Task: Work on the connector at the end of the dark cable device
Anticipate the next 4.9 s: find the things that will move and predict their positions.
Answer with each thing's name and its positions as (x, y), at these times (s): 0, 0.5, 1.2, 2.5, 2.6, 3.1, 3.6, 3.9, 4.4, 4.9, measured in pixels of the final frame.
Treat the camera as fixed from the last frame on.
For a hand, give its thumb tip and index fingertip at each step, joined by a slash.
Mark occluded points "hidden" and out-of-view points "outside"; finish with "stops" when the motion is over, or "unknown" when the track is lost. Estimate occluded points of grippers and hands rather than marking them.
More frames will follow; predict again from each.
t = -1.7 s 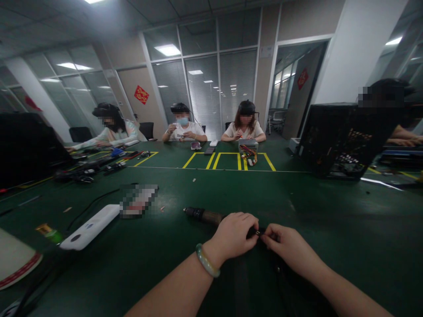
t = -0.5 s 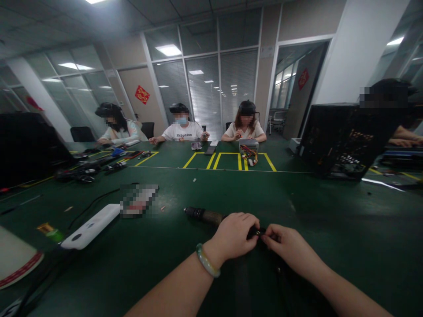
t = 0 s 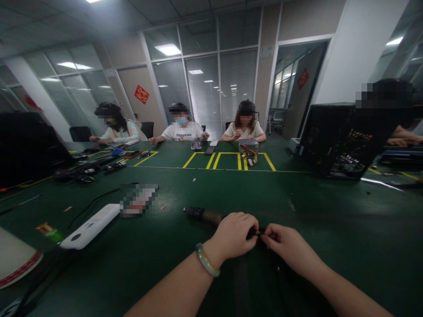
left hand: (257, 238)/(257, 231) (257, 237)/(257, 232) (257, 236)/(257, 230) (257, 236)/(256, 230) (258, 236)/(257, 230) (258, 234)/(262, 221) (257, 234)/(261, 223) (258, 238)/(260, 227) (257, 236)/(258, 231) (256, 235)/(256, 231)

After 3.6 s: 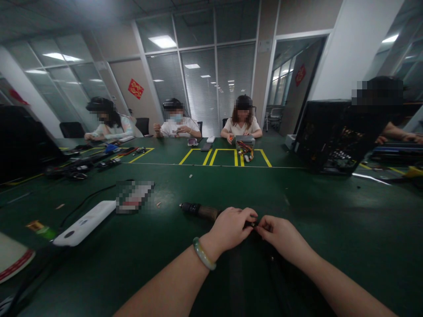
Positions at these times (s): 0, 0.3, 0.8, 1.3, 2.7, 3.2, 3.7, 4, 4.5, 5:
left hand: (252, 228)/(255, 217) (252, 231)/(255, 221) (252, 229)/(252, 225) stops

